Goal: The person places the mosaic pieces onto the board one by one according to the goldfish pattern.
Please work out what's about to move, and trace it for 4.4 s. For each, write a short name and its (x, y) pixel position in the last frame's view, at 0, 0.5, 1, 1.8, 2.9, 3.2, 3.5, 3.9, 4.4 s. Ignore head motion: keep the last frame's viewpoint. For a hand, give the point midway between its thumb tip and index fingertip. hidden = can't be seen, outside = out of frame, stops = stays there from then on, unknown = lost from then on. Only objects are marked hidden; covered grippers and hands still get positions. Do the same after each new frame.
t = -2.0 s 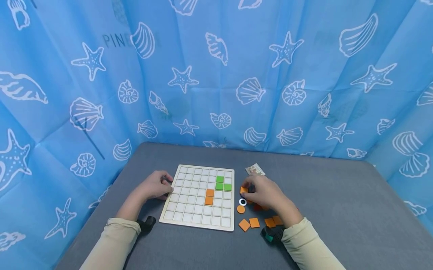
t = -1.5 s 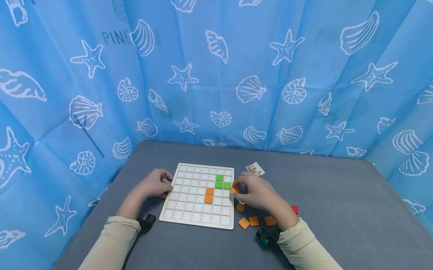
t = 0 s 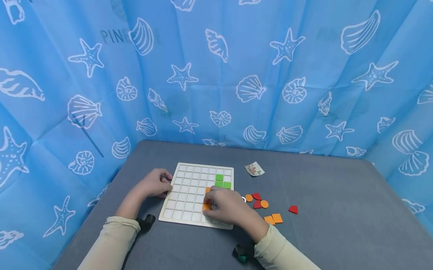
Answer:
right hand: (208, 210) (209, 210) (212, 209) (213, 206) (212, 210) (228, 196) (251, 190) (262, 196) (259, 198)

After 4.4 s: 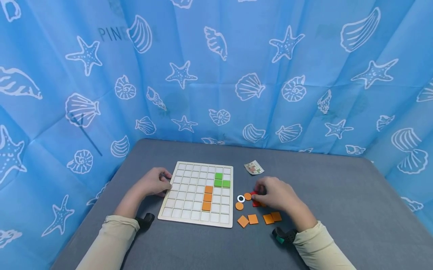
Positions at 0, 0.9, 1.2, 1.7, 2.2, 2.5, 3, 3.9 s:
red quarter-circle tile: (254, 194) (252, 193) (252, 192) (248, 192) (227, 200) (217, 205) (215, 208) (215, 208)
right hand: (258, 196) (254, 194) (254, 194) (251, 194) (230, 203) (220, 208) stops

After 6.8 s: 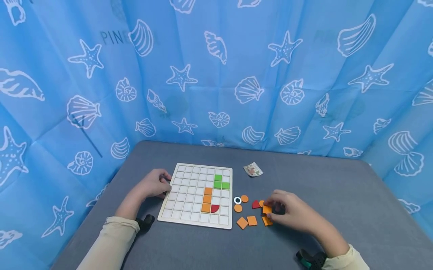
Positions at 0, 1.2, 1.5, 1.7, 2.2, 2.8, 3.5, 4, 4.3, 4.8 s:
orange square tile: (267, 209) (201, 189) stops
right hand: (269, 212) (203, 190) (203, 190) (203, 191) (203, 190) (227, 168) (257, 200) (268, 219) (269, 221) (271, 222)

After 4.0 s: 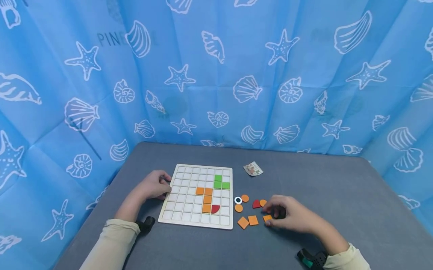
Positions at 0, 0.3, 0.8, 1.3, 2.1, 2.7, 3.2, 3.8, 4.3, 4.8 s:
orange square tile: (268, 219) (268, 219) (269, 219) (264, 211) (211, 198) (199, 197) stops
right hand: (269, 218) (270, 220) (271, 221) (266, 214) (214, 199) (201, 199) (202, 198) (202, 198) (223, 193) (248, 212)

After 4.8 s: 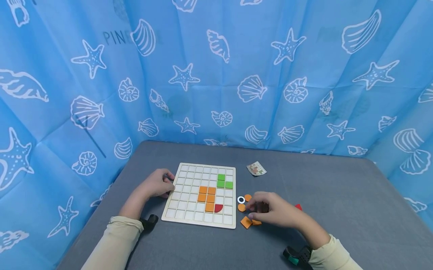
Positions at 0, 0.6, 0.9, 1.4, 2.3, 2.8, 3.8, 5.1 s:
orange square tile: (256, 222) (256, 220) (256, 221) (256, 222) (235, 215) (202, 205) stops
right hand: (251, 212) (261, 221) (260, 221) (260, 222) (239, 217) (206, 207) stops

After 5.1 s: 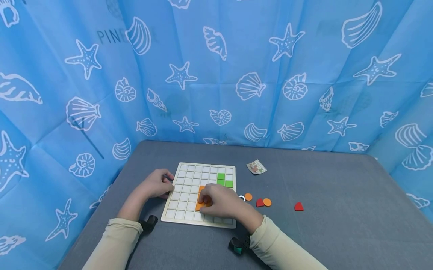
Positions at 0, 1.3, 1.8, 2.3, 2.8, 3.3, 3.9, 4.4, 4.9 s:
red quarter-circle tile: (260, 202) (260, 203) (260, 202) (259, 201) (252, 198) (229, 198) (198, 202) (191, 204) (191, 204)
right hand: (205, 208) (264, 204) (263, 204) (262, 203) (255, 201) (232, 200) (202, 205) (195, 207) (195, 207)

